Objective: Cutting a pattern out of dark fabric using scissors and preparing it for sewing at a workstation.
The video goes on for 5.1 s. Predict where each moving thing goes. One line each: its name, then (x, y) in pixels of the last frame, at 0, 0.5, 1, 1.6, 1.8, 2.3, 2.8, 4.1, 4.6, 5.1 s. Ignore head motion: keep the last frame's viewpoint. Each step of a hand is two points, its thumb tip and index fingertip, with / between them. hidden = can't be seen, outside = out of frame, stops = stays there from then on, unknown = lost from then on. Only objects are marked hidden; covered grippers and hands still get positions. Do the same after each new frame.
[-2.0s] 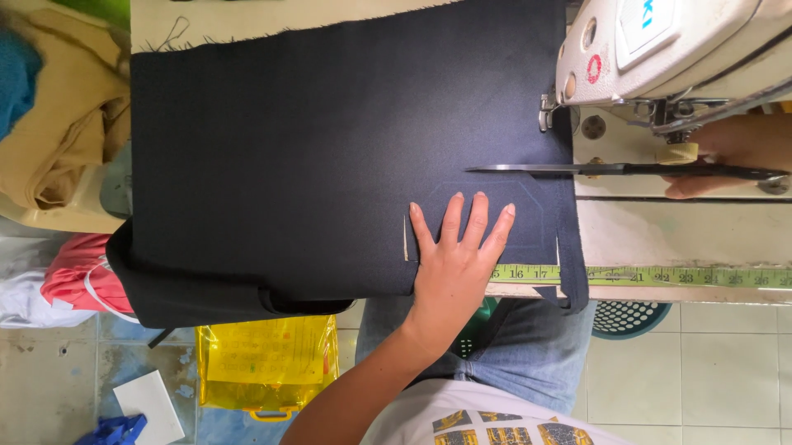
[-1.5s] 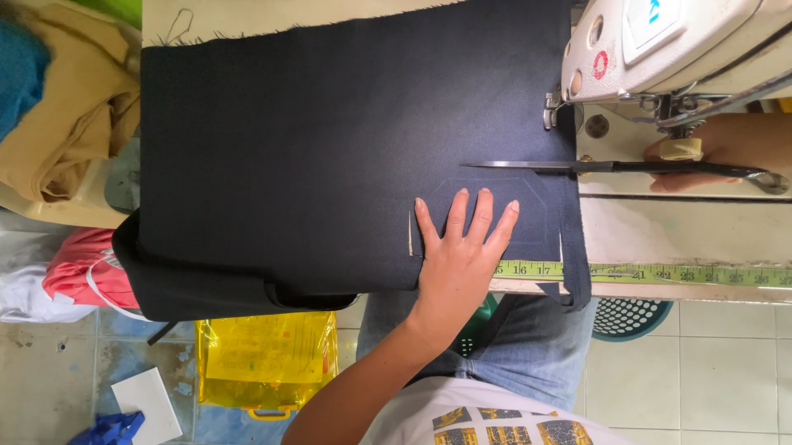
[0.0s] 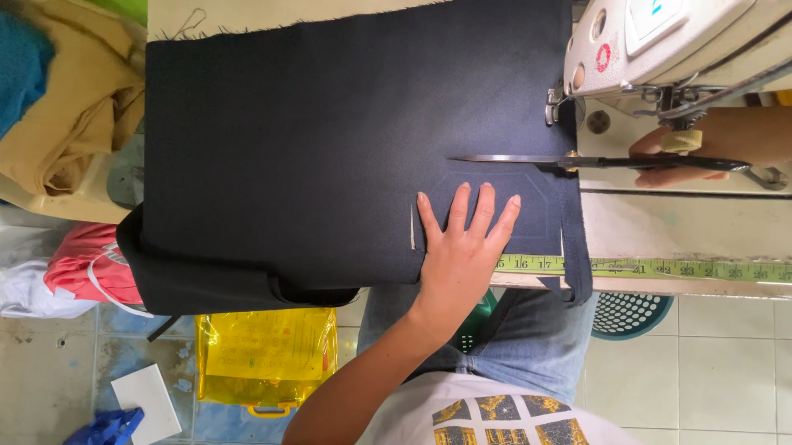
large black-handled tailor's scissors: hidden (664, 210) (537, 308) (561, 296) (597, 283) (600, 288) (518, 348) (515, 345) (489, 313) (496, 307)
large dark fabric sheet: (349, 155) (349, 155) (350, 165) (357, 168) (367, 175) (376, 189) (358, 188) (349, 184) stops
small navy fabric pattern piece: (490, 210) (490, 210) (490, 210) (517, 211) (552, 203) (576, 205) (573, 204) stops
left hand: (491, 233)/(514, 204) (479, 237)/(512, 211) (451, 236)/(498, 216) (427, 243)/(452, 198) (465, 240)/(486, 195) (493, 248)/(524, 211) (472, 223)/(505, 184) (469, 221)/(501, 184) (467, 220)/(497, 182) (464, 220)/(488, 173)

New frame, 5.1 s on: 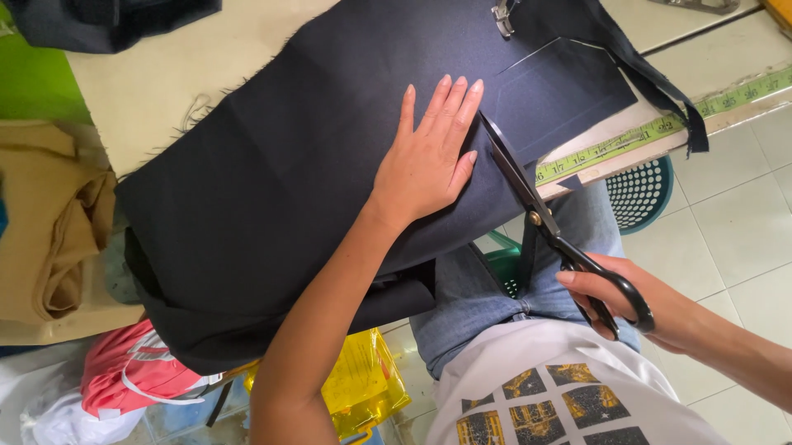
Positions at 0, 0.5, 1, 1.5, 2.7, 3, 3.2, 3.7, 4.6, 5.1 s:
large black-handled tailor's scissors: (538, 216) (529, 209) (505, 218) (490, 220) (492, 217) (491, 210) (489, 210) (481, 210) (483, 191) (486, 193)
left hand: (473, 149)/(479, 89) (472, 148)/(478, 90) (468, 142)/(477, 90) (471, 142)/(477, 105) (472, 143)/(470, 122) (472, 143)/(469, 123) (473, 144)/(471, 121) stops
right hand: (559, 276)/(592, 306) (543, 268)/(574, 295) (515, 273)/(527, 305) (485, 277)/(503, 316) (487, 279)/(507, 305) (487, 268)/(503, 300) (484, 268)/(499, 300) (472, 266)/(485, 304) (470, 249)/(484, 284) (476, 251)/(493, 285)

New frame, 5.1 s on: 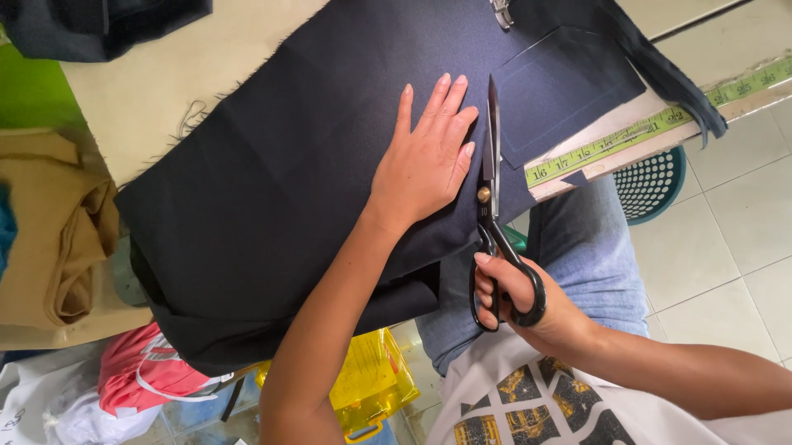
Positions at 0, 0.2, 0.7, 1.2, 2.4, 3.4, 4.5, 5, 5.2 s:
large black-handled tailor's scissors: (486, 195) (485, 195) (492, 194) (548, 209) (660, 52) (642, 5) outside (643, 3) (639, 5)
left hand: (472, 143)/(473, 116) (472, 143)/(473, 116) (471, 142)/(474, 116) (477, 142)/(479, 116) (487, 157)/(508, 120) (484, 148)/(514, 113) (485, 147)/(513, 118) (471, 150)/(513, 120) (472, 150)/(512, 120)
right hand: (477, 255)/(495, 289) (476, 255)/(494, 291) (480, 251)/(497, 289) (529, 271)/(540, 307) (719, 90)/(747, 80) (734, 14)/outside outside unknown

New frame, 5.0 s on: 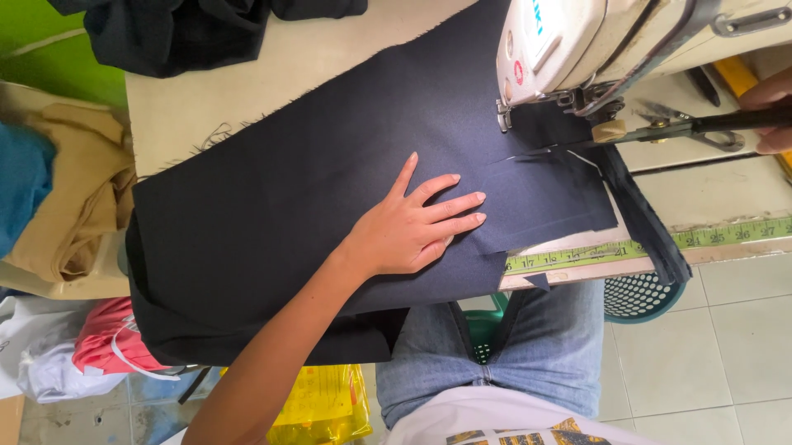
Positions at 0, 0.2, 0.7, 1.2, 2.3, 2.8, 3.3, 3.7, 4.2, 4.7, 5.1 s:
large black-handled tailor's scissors: (640, 137) (637, 138) (629, 141) (639, 138) (602, 145) (600, 142) (786, 176) (778, 137) (758, 142) stops
large dark fabric sheet: (349, 200) (349, 200) (349, 200) (349, 200) (349, 200) (349, 200) (349, 200) (349, 200) (349, 200) (332, 224) (299, 273)
small navy fabric pattern piece: (543, 200) (543, 200) (543, 200) (543, 200) (543, 200) (543, 200) (543, 200) (543, 200) (543, 200) (521, 210) (537, 219)
left hand: (445, 233)/(487, 217) (446, 233)/(487, 217) (454, 234)/(484, 218) (477, 245)/(498, 221) (472, 243)/(495, 226) (471, 244)/(494, 225) (473, 240)/(501, 221) (488, 266)/(507, 230) (486, 269)/(510, 243) (379, 326)/(363, 237) (202, 387)/(198, 339)

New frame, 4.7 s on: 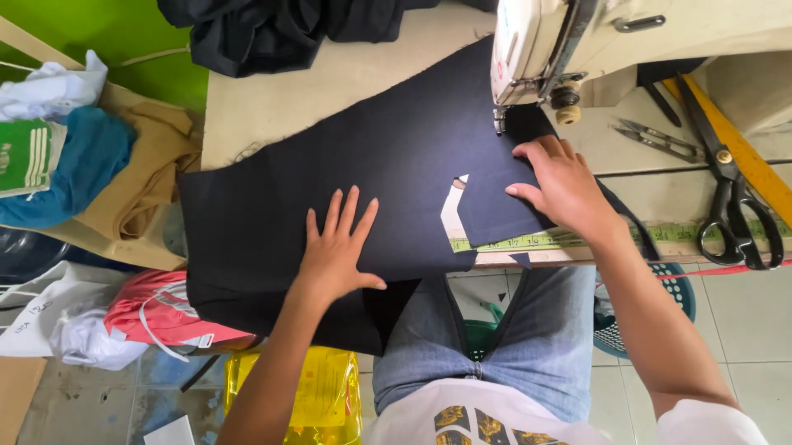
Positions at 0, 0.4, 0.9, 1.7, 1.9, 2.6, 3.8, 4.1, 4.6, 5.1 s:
large dark fabric sheet: (353, 204) (318, 243) (189, 365) (266, 349) stops
small navy fabric pattern piece: (514, 198) (523, 197) (508, 179) (498, 188) (483, 173) (478, 165) (473, 164) (477, 163) (473, 158) (465, 167)
left hand: (381, 283)/(377, 201) (226, 313)/(231, 268) (96, 435)/outside (470, 163)/(471, 132) (449, 150)/(446, 137) (432, 166)/(432, 155) (415, 191)/(410, 139) (413, 172)/(402, 139) (419, 169)/(417, 149) (397, 152)/(401, 130)
right hand: (512, 191)/(519, 162) (542, 187)/(542, 181) (520, 162)/(523, 164) (539, 173)/(540, 157) (531, 165)/(537, 165) (524, 161)/(531, 164) (461, 193)/(446, 180) (458, 194)/(447, 184) (458, 188)/(452, 175) (519, 129)/(520, 133)

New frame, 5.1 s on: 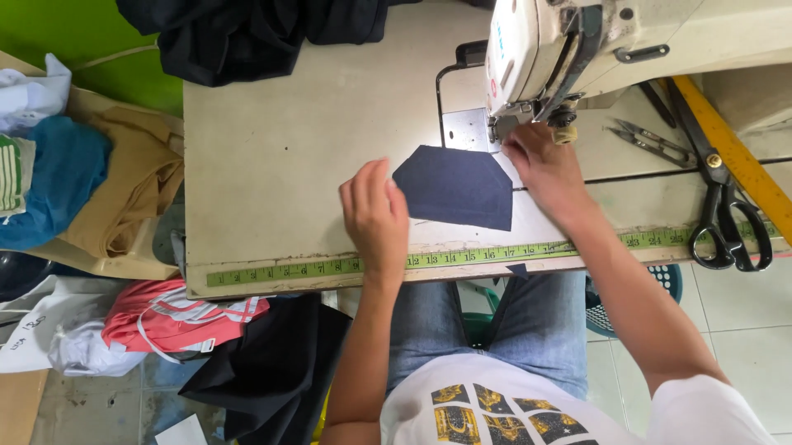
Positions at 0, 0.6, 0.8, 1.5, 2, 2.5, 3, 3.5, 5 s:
small navy fabric pattern piece: (454, 187) (457, 195) (458, 192) (464, 193) (463, 208) (469, 201) (476, 200) (476, 196) (471, 193)
left hand: (384, 182)/(387, 160) (492, 167)/(502, 145) (494, 166)/(500, 146) (452, 180)/(446, 160) (447, 190)/(439, 186) (425, 204)/(414, 173) (425, 211)/(424, 194) (423, 208)/(422, 200) (416, 210)/(405, 190)
right hand: (508, 148)/(508, 151) (511, 180)/(510, 159) (496, 211)/(506, 168) (543, 160)/(537, 152) (504, 196)/(511, 191) (523, 186)/(520, 197) (520, 190)/(530, 169) (527, 190)/(538, 191) (527, 193)/(540, 182)

